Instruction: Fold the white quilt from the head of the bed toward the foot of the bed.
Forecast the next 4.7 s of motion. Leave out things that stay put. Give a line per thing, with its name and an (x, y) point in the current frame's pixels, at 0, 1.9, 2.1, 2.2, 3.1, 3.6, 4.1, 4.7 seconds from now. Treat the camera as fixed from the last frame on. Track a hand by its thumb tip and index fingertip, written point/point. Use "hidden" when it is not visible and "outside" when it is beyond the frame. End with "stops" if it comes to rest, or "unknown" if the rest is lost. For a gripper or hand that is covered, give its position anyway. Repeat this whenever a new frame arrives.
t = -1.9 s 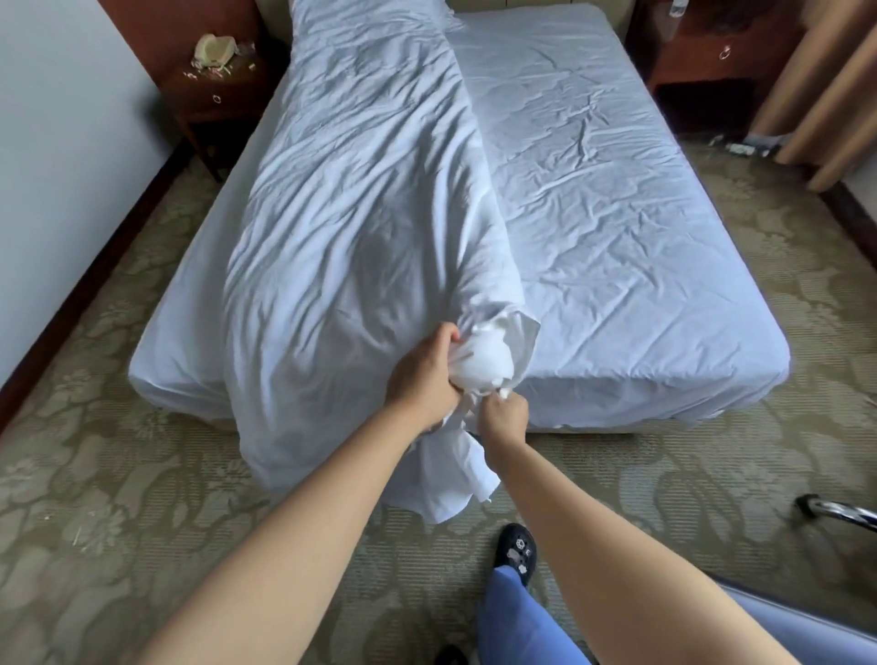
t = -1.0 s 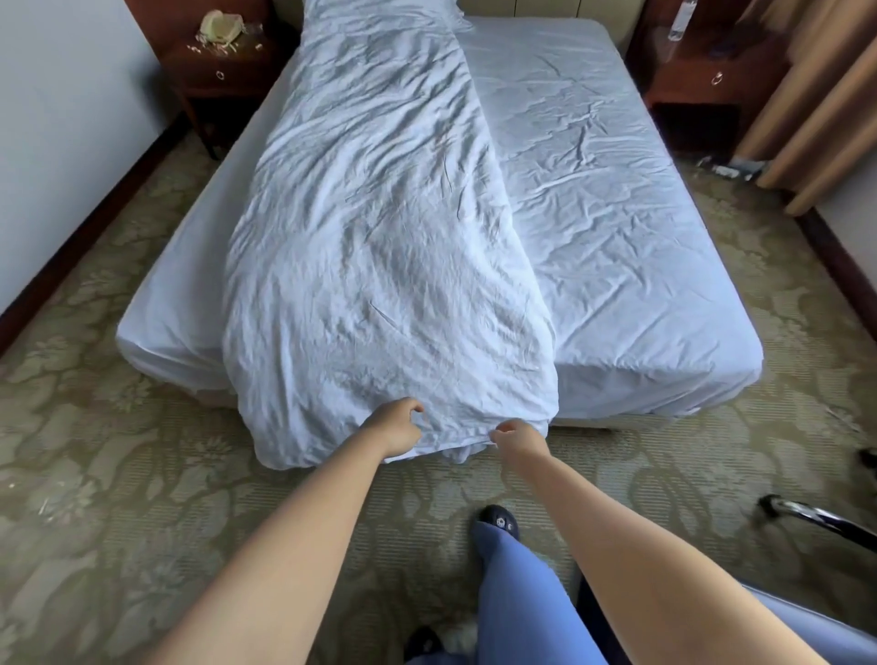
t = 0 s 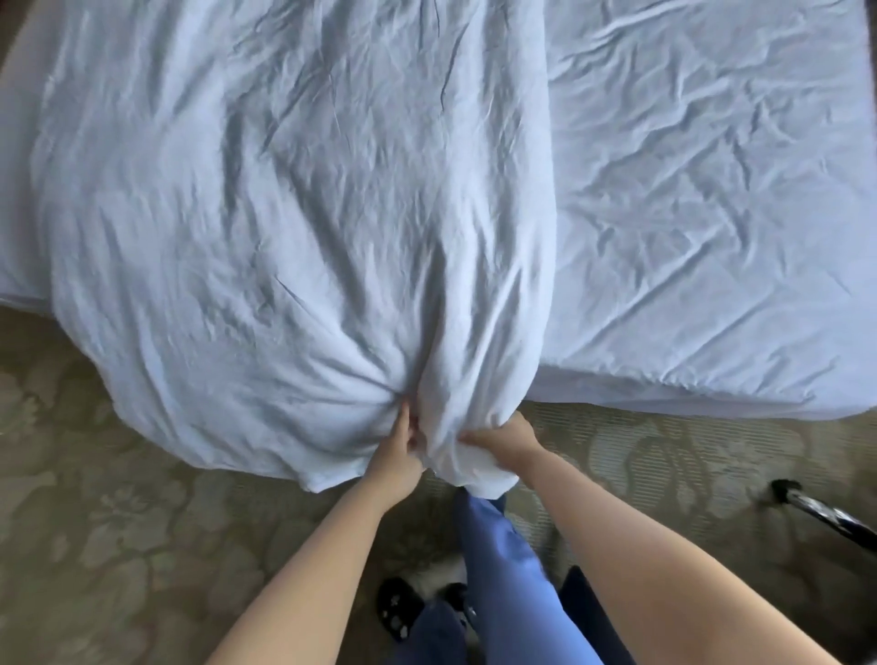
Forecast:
white quilt: (308, 178) outside outside outside outside outside outside outside
left hand: (424, 452)/(405, 396) outside outside outside outside outside outside outside
right hand: (459, 434)/(481, 424) outside outside outside outside outside outside outside

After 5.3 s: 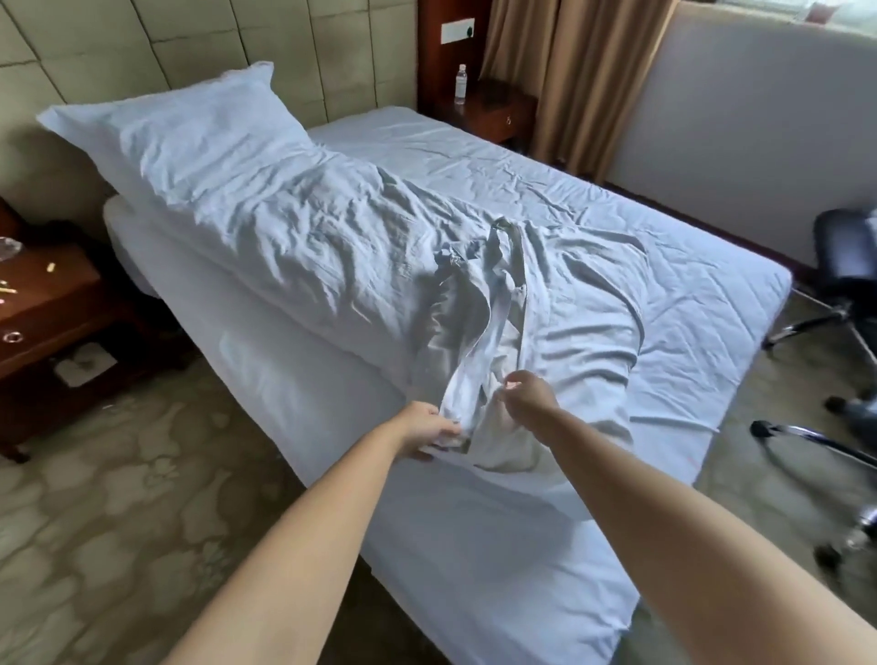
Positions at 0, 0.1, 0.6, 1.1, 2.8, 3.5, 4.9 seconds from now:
white quilt: (425, 281) (419, 283) (417, 264) (432, 249) (458, 253) (422, 227) (376, 228)
left hand: (462, 429)/(451, 428) (447, 437)/(442, 438) (454, 345)/(468, 343) (480, 272)/(482, 269) (511, 256)/(513, 266) (437, 240)/(434, 254) (387, 298)/(399, 291)
right hand: (503, 392)/(503, 384) (504, 399)/(523, 379) (504, 334)/(542, 328) (548, 299)/(550, 309) (470, 300)/(513, 304) (456, 239)/(468, 245) (415, 293)/(405, 299)

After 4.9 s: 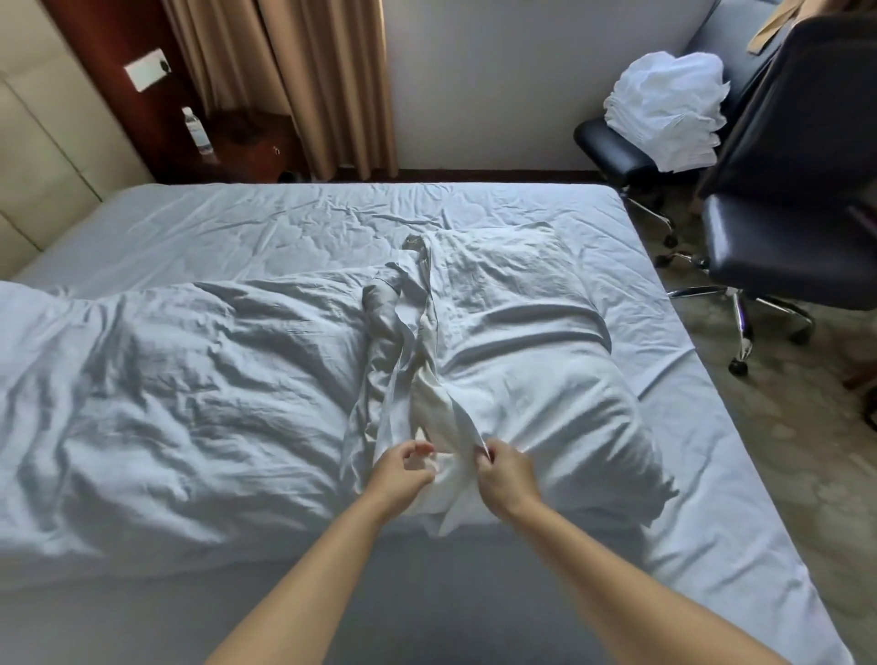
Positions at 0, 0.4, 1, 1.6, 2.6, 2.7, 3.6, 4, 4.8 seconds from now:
white quilt: (349, 398) (370, 400) (273, 420) (261, 399) (278, 383) (276, 385) (278, 385) (289, 382) (317, 375)
left hand: (432, 472)/(438, 452) (471, 525)/(457, 497) (381, 418)/(362, 444) (309, 471)/(318, 463) (360, 480)/(368, 474) (360, 486)/(366, 480) (326, 435)/(329, 433) (362, 450)/(369, 433) (368, 449)/(367, 448)
right hand: (476, 447)/(474, 464) (439, 449)/(433, 475) (428, 436)/(419, 421) (385, 436)/(412, 439) (357, 410)/(404, 422) (346, 417)/(413, 410) (407, 386)/(422, 379) (357, 455)/(415, 427) (407, 440)/(418, 434)

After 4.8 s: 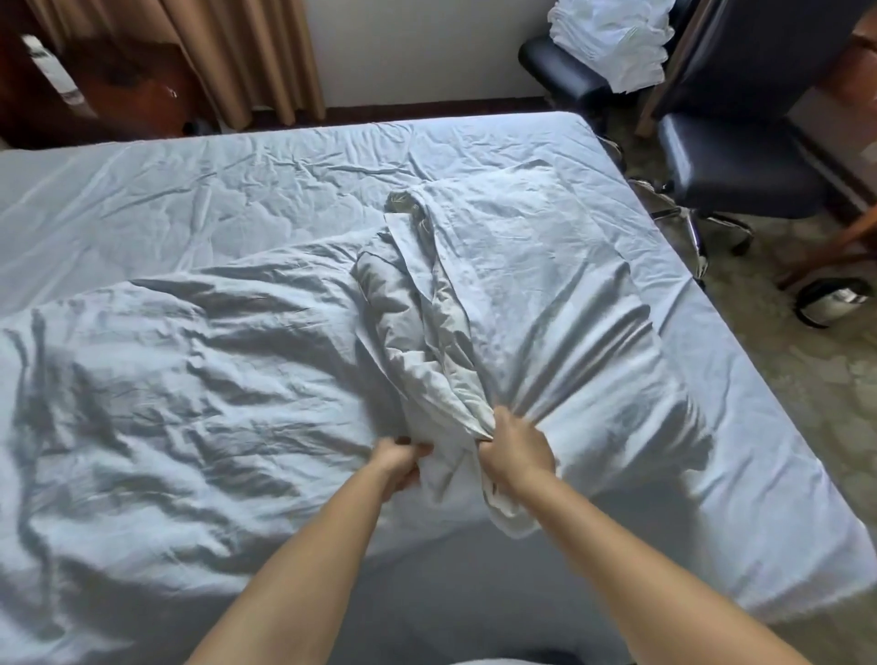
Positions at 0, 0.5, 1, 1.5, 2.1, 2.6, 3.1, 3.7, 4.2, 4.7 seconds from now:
white quilt: (356, 377) (348, 383) (285, 423) (280, 428) (265, 439) (276, 434) (280, 428) (292, 412) (297, 382) (330, 359)
left hand: (432, 448)/(425, 445) (435, 399)/(434, 390) (357, 539)/(354, 523) (367, 496)/(363, 515) (286, 460)/(296, 437) (322, 512)/(361, 456) (293, 473)/(292, 481) (305, 433)/(339, 454) (321, 417)/(361, 416) (368, 321)/(384, 345)
right hand: (492, 434)/(496, 424) (485, 376)/(485, 373) (389, 472)/(389, 463) (436, 330)/(433, 323) (422, 373)/(424, 374) (424, 387)/(429, 388) (419, 378)/(424, 378) (347, 438)/(387, 405) (361, 438)/(397, 359) (407, 426)/(402, 412)

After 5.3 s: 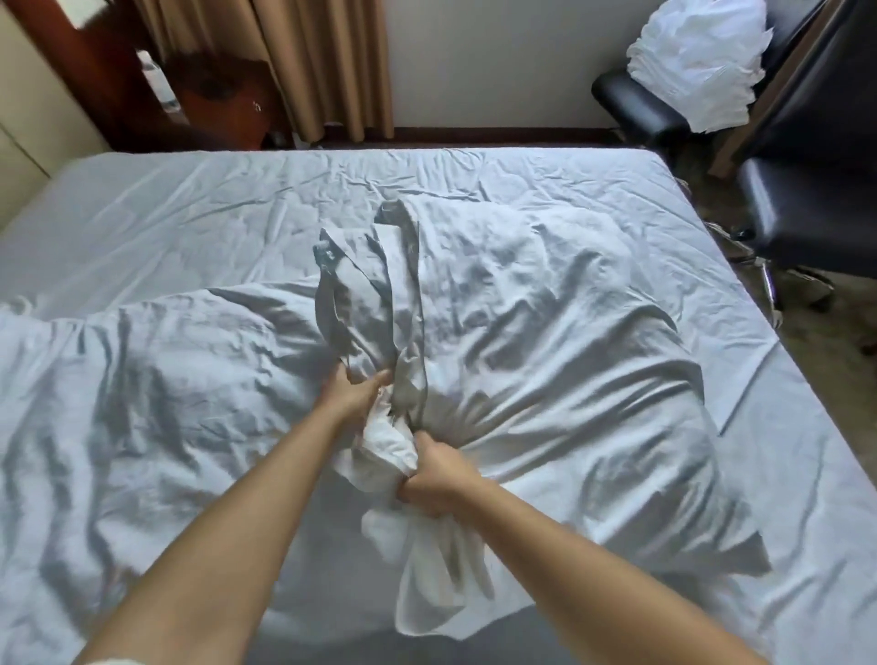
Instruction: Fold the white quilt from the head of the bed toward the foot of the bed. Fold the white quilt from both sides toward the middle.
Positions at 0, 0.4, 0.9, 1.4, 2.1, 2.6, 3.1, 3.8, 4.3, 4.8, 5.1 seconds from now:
white quilt: (384, 411) (350, 440) (344, 466) (346, 457) (369, 458) (343, 486) (328, 367) stops
left hand: (392, 373)/(363, 369) (376, 465)/(345, 477) (386, 498)/(409, 520) (427, 536)/(422, 524) (408, 577)/(385, 578) (380, 552)/(366, 522) (251, 612)/(245, 559) outside outside outside outside
right hand: (396, 490)/(409, 453) (368, 550)/(416, 457) (381, 549)/(402, 559) (509, 640)/(451, 517) (503, 596)/(470, 558) (454, 576)/(450, 516) (353, 586)/(351, 499) outside outside outside outside

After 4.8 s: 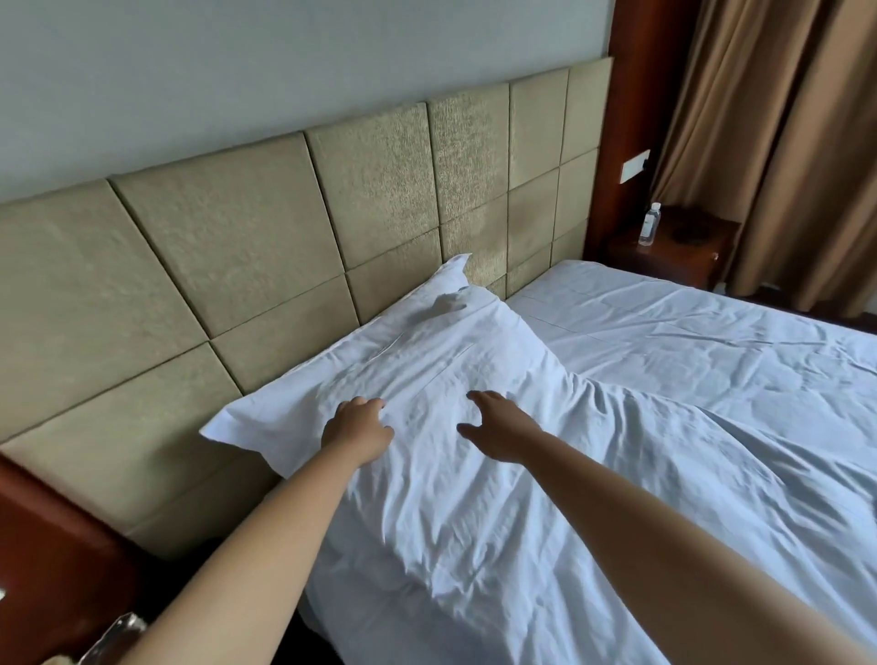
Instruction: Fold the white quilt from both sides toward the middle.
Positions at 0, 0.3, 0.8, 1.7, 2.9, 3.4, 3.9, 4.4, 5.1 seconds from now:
white quilt: (617, 507) (617, 507) (519, 420) (527, 450) outside outside outside outside outside
left hand: (388, 422)/(382, 399) (376, 385)/(375, 368) (404, 382)/(377, 359) (403, 447)/(406, 439) outside outside outside outside (774, 652)/(778, 611)
right hand: (458, 422)/(469, 388) (433, 389)/(444, 367) (414, 384)/(426, 371) (460, 406)/(474, 400) outside outside outside outside outside

